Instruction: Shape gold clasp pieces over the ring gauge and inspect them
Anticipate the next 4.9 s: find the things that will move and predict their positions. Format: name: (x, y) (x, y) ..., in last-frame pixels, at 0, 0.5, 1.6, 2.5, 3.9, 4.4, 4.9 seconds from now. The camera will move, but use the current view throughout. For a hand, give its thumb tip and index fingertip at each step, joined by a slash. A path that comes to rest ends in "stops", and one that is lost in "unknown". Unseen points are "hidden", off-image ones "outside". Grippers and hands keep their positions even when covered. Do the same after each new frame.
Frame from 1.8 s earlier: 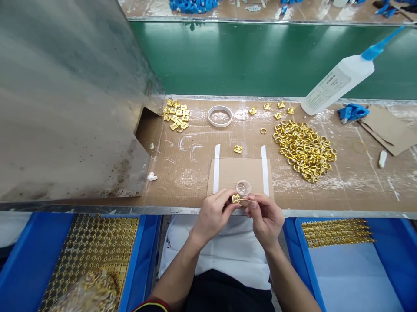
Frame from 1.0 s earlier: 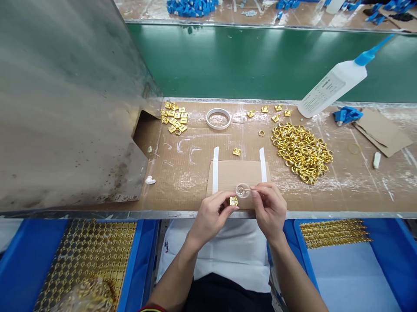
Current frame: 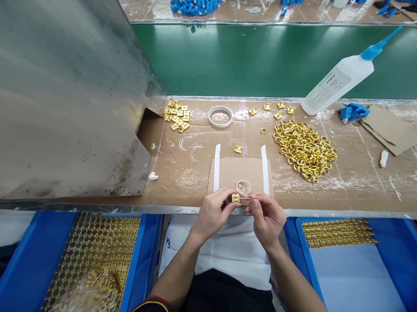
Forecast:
thin applicator stick: (247, 198) (245, 200) (245, 199) (246, 200) (247, 188) (255, 188) (246, 200)
right hand: (254, 200)/(249, 198) (249, 202)/(244, 200) (250, 202)/(245, 200) (251, 202)/(247, 200) (251, 189)/(246, 189) (263, 190)/(258, 190) (254, 202)/(249, 200)

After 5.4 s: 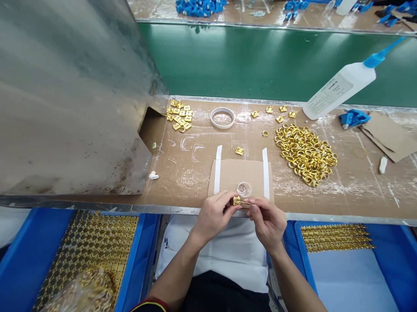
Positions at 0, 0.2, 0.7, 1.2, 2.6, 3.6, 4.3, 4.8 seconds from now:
thin applicator stick: (246, 203) (246, 203) (246, 203) (247, 203) (249, 202) (248, 188) (248, 199) (246, 202)
right hand: (252, 205)/(247, 203) (252, 205)/(248, 203) (253, 206)/(249, 203) (253, 205)/(248, 203) (258, 203)/(254, 201) (255, 190)/(249, 190) (260, 202)/(254, 200) (251, 205)/(246, 202)

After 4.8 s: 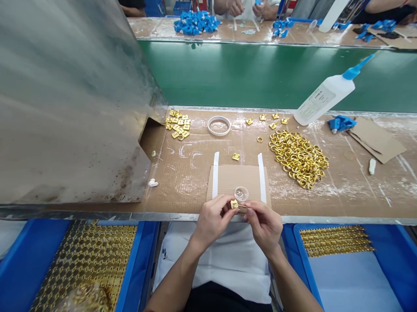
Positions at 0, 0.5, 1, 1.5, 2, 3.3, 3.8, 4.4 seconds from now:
thin applicator stick: (243, 206) (243, 206) (243, 206) (244, 206) (244, 205) (243, 206) (243, 207) (255, 198)
right hand: (248, 209)/(243, 206) (248, 209)/(243, 207) (249, 209)/(243, 207) (249, 208)/(244, 207) (249, 208)/(244, 206) (248, 208)/(243, 207) (247, 208)/(242, 207) (264, 200)/(260, 200)

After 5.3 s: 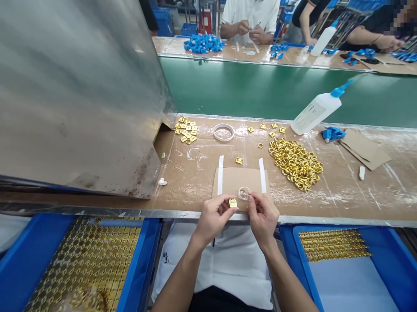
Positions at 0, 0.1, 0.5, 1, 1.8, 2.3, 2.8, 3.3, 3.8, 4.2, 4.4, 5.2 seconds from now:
square gold clasp plate: (233, 203) (236, 203) (237, 203) (237, 202) (236, 203) (237, 203) (237, 202) (236, 203) (232, 215) (226, 262) (221, 287) (130, 281)
thin applicator stick: (247, 194) (246, 194) (247, 194) (248, 202) (245, 205) (246, 205) (245, 205) (254, 198) (247, 193) (244, 194) stops
left hand: (236, 207)/(237, 201) (238, 207)/(240, 202) (239, 205)/(240, 201) (238, 205)/(240, 200) (239, 204)/(241, 199) (239, 204)/(240, 199) (238, 204)/(240, 200) (238, 205)/(240, 200) (236, 219)/(236, 209) (235, 276)/(235, 255) (231, 299)/(232, 274) (117, 291)/(139, 264)
right hand: (250, 196)/(245, 197) (251, 196)/(246, 197) (253, 196)/(247, 196) (257, 204)/(252, 203) (251, 206)/(245, 205) (251, 206)/(246, 206) (250, 206)/(245, 205) (262, 201)/(256, 200) (249, 196)/(246, 190) (241, 271)/(233, 274) (229, 293)/(224, 294) (171, 261)/(174, 261)

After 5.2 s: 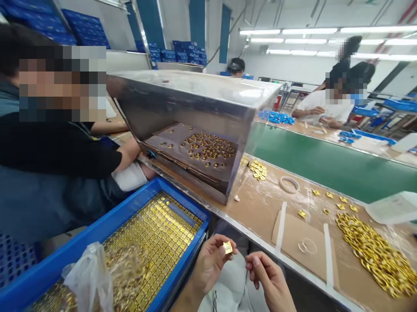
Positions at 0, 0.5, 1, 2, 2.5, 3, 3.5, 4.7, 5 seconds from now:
square gold clasp plate: (227, 248) (189, 222) (183, 224) (282, 247) (288, 242) (295, 249) (293, 250) (285, 247) (282, 244)
gold ring piece: hidden hidden hidden (299, 245) (300, 241) (309, 251) (308, 253) (287, 248) (282, 246)
left hand: (227, 247)/(229, 243) (183, 218)/(189, 218) (181, 226)/(184, 220) (285, 253)/(280, 241) (291, 246)/(287, 236) (298, 255)/(296, 245) (295, 252)/(293, 246) (291, 255)/(287, 244) (282, 245)/(283, 242)
right hand: (252, 254)/(242, 261) (201, 167)/(198, 165) unknown

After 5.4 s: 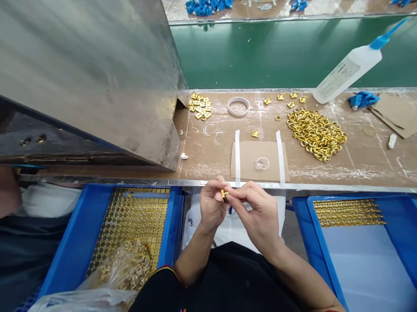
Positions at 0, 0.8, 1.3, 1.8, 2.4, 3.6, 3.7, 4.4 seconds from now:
square gold clasp plate: (223, 195) (221, 194) (222, 198) (217, 196) (221, 190) (224, 196) (225, 200) (226, 222)
gold ring piece: (226, 194) (226, 193) (225, 196) (221, 194) (225, 188) (228, 194) (229, 199) (231, 220)
left hand: (223, 196)/(224, 189) (219, 189)/(225, 198) (219, 191)/(224, 203) (216, 188)/(223, 200) (220, 175)/(226, 191) (220, 187)/(227, 202) (221, 192)/(227, 205) (227, 222)/(227, 224)
right hand: (228, 194)/(223, 196) (230, 193)/(222, 189) (229, 194)/(223, 199) (226, 192)/(220, 196) (232, 190)/(226, 194) (237, 197)/(227, 201) (234, 199)/(230, 201) (238, 218)/(231, 223)

